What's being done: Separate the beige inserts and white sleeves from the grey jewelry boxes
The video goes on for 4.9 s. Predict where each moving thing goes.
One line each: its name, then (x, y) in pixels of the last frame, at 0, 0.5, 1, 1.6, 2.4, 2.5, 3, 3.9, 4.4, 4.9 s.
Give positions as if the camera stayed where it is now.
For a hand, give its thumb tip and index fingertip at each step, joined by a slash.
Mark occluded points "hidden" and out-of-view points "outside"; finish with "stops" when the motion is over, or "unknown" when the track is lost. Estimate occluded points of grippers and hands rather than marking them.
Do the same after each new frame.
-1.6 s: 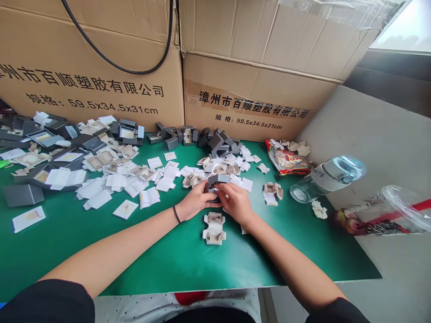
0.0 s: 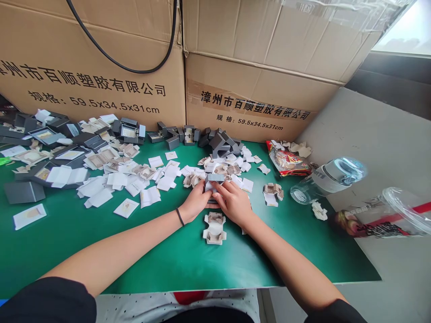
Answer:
grey hinged jewelry box: (214, 188) (213, 186) (211, 186) (213, 187) (191, 175) (191, 176) (192, 174) (194, 175) (193, 171) (175, 166)
white paper sleeve: (210, 188) (209, 185) (210, 184) (212, 186) (190, 171) (190, 171) (191, 170) (193, 171) (193, 171) (175, 157)
left hand: (216, 191)/(217, 181) (216, 188)/(217, 180) (215, 187)/(216, 180) (215, 188)/(218, 182) (195, 177)/(199, 172) (195, 177)/(199, 172) (196, 177)/(200, 170) (198, 177)/(202, 173) (199, 177)/(203, 175) (180, 164)/(187, 165)
right hand: (214, 194)/(212, 184) (215, 193)/(212, 183) (242, 170)/(233, 169) (243, 169)/(242, 164) (224, 161)/(223, 161) (223, 160)/(220, 159) (215, 165)/(215, 163) (208, 161)/(215, 167) (209, 156)/(212, 164) (217, 170)/(215, 177)

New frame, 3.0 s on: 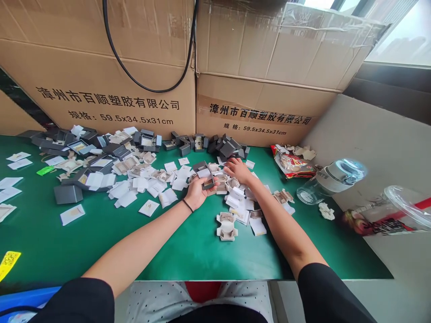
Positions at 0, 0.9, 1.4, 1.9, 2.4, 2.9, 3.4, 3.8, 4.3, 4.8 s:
grey hinged jewelry box: (205, 177) (206, 177) (206, 174) (192, 169) (140, 176) (140, 167) (140, 159) (159, 154) (157, 161) (182, 175)
white paper sleeve: (203, 173) (206, 174) (206, 174) (192, 162) hidden hidden hidden hidden hidden hidden
left hand: (208, 179)/(211, 173) (211, 179)/(214, 175) (211, 179)/(215, 177) (197, 168)/(202, 168) (139, 180)/(145, 175) unknown
right hand: (224, 168)/(224, 167) (218, 165)/(224, 170) (219, 160)/(221, 167) (227, 172)/(226, 179) (233, 179)/(232, 186) stops

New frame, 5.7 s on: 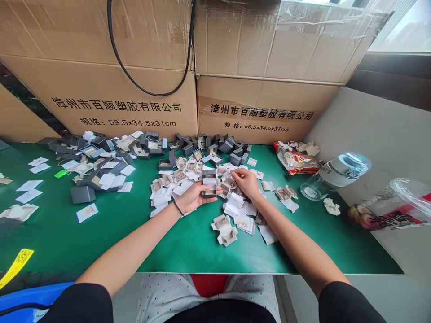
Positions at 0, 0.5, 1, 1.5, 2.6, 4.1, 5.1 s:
grey hinged jewelry box: (209, 183) (216, 184) (214, 187) (216, 188) (222, 190) (216, 187) (210, 187)
white folded paper insert: (235, 174) (234, 173) (230, 179) (226, 182) hidden (230, 180) (230, 181)
left hand: (213, 187)/(219, 184) (214, 179)/(224, 179) (216, 182)/(223, 183) (218, 183)/(221, 182) (224, 189)/(226, 181) (218, 186)/(223, 183) (211, 180)/(221, 177)
right hand: (233, 173)/(231, 175) (239, 173)/(238, 168) (236, 179)/(236, 178) (233, 184)/(232, 184) (232, 182)/(228, 183) (235, 184)/(238, 183) (237, 183)/(234, 180)

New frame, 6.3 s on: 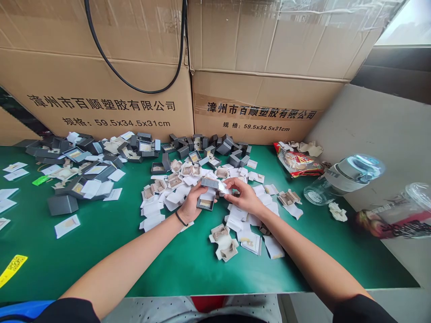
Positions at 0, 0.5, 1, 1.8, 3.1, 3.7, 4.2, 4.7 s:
left hand: (208, 188)/(214, 180) (212, 190)/(217, 184) (210, 190)/(216, 184) (210, 189)/(216, 183) (210, 184)/(214, 184) (216, 191)/(212, 180) (221, 197)/(214, 184) (219, 194)/(213, 183)
right hand: (225, 195)/(228, 190) (225, 196)/(223, 185) (225, 196)/(221, 185) (226, 194)/(223, 183) (229, 190)/(226, 178) (226, 194)/(224, 181) (223, 197)/(221, 183) (222, 199)/(220, 184)

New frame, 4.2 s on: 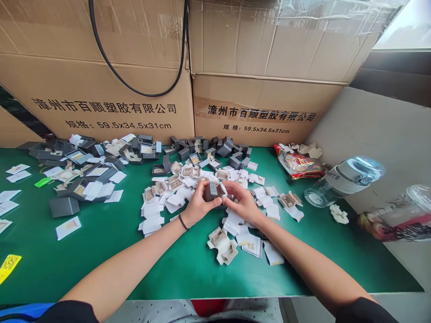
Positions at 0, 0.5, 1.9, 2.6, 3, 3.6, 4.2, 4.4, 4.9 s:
white folded paper insert: (222, 189) (221, 189) (217, 194) (216, 194) (214, 193) (214, 192) (213, 193) (217, 195) hidden
left hand: (221, 199)/(214, 186) (219, 196)/(213, 185) (214, 190)/(212, 183) (215, 190)/(212, 183) (213, 189)/(210, 183) (210, 185)/(210, 185) (209, 185)/(210, 186) (215, 190)/(210, 184) (220, 198)/(214, 185)
right hand: (223, 199)/(221, 185) (222, 201)/(220, 186) (220, 203)/(218, 196) (219, 206)/(217, 206) (220, 205)/(217, 202) (219, 207)/(215, 202) (219, 207)/(217, 202) (219, 209)/(219, 202) (219, 205)/(221, 196)

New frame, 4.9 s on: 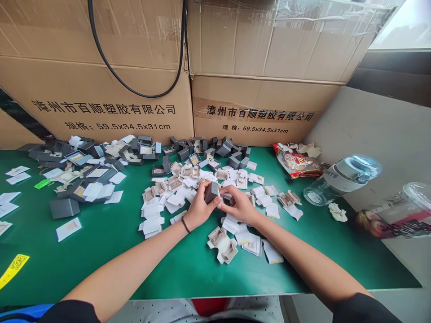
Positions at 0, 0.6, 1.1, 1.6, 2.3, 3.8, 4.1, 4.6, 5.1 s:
right hand: (219, 205)/(220, 195) (218, 206)/(220, 198) (218, 207)/(219, 202) (220, 205)/(223, 207) (217, 204)/(215, 197) (218, 205)/(221, 206) stops

